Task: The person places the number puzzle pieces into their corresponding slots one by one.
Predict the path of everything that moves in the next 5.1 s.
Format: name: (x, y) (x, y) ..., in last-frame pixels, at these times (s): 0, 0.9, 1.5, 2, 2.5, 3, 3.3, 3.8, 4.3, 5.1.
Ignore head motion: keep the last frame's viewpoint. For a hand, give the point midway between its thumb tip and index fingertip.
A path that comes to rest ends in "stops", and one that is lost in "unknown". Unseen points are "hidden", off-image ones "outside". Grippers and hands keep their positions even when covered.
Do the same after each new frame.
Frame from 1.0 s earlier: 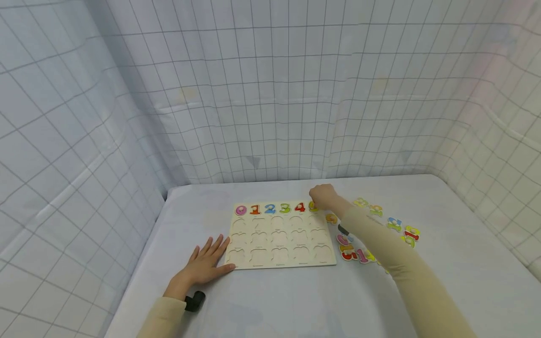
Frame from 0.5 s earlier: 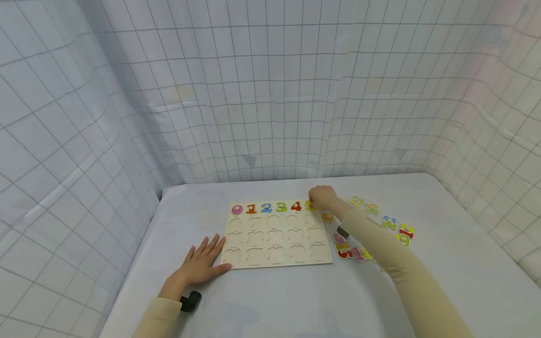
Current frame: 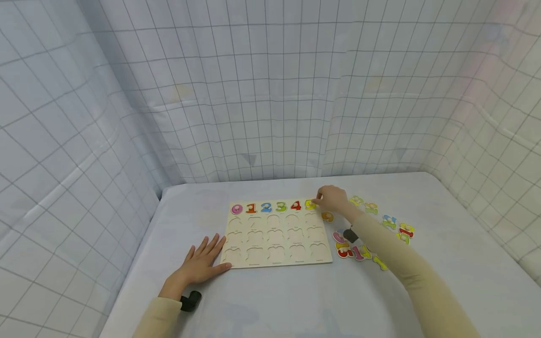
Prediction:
green number 6 piece: hidden hidden hidden hidden hidden (382, 227) (381, 229) (382, 229) (376, 219) (288, 214)
right hand: (307, 202) (320, 215) (322, 215) (323, 215) (334, 204) (369, 211) (370, 227) (369, 229) (363, 217) (279, 213)

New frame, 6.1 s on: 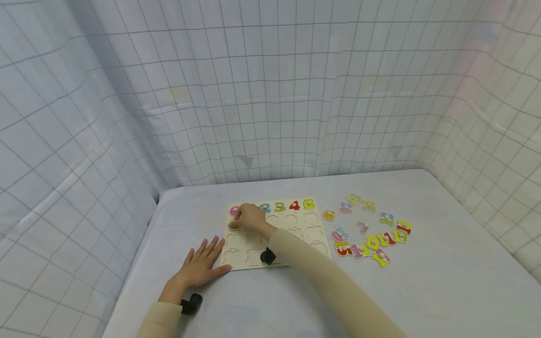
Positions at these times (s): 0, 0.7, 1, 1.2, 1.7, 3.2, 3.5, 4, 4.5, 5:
pink number 7 piece: (363, 227) (363, 227) (363, 227) (363, 227) (363, 227) (362, 226) (363, 227) (352, 220) (309, 218) (274, 218)
right hand: (225, 224) (224, 226) (224, 226) (224, 225) (234, 224) (354, 226) (355, 227) (344, 218) (302, 216) (267, 217)

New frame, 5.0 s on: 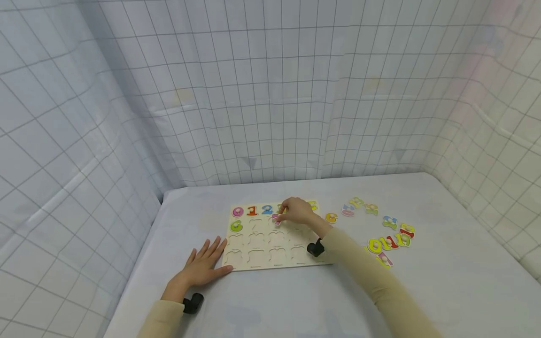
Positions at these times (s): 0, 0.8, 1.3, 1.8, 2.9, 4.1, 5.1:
pink number 7 piece: (276, 220) (255, 223) stops
yellow number 8 piece: (375, 246) (375, 246) (375, 246) (375, 246) hidden (373, 244) (361, 233)
right hand: (270, 219) (247, 222) (247, 223) (247, 223) (304, 208) (362, 243) (351, 234)

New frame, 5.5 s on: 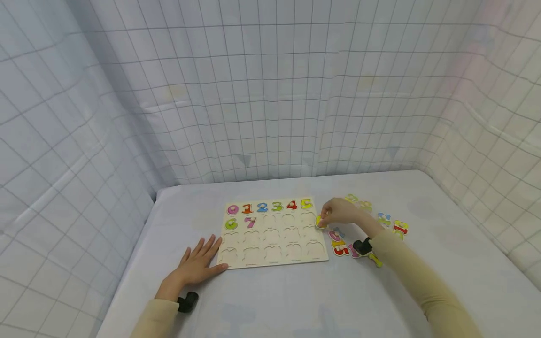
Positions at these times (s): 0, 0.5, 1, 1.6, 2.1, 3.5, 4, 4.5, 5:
yellow number 8 piece: (321, 222) (284, 218) (270, 220) stops
orange number 9 piece: (326, 215) (326, 215) (326, 215) (326, 215) (326, 215) (325, 215) (326, 214) (308, 215) (288, 218)
right hand: (313, 223) (275, 219) (263, 221) (260, 221) (260, 221) (317, 214) (320, 214) (302, 214) (282, 217)

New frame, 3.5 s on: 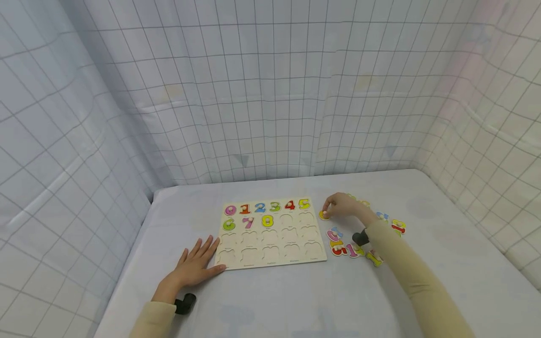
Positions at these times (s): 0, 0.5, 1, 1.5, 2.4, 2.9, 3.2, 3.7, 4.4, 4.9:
orange number 9 piece: (323, 215) (325, 214) (307, 215) (286, 218) stops
right hand: (316, 214) (318, 214) (300, 214) (280, 218) (279, 220) (278, 220) (282, 215) (312, 211) (327, 232) (326, 236)

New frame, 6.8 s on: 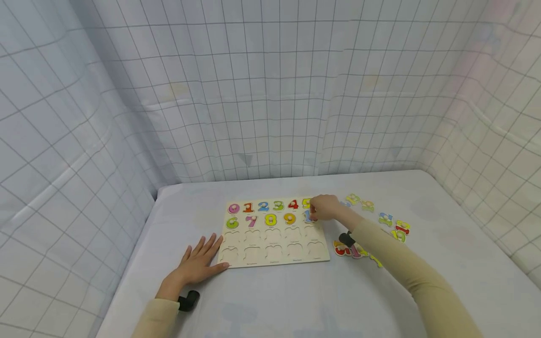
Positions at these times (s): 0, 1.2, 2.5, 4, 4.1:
yellow and red number 11 piece: hidden hidden (382, 237) (251, 233) (245, 235)
right hand: (303, 217) (322, 215) (373, 238) (243, 236) (236, 238)

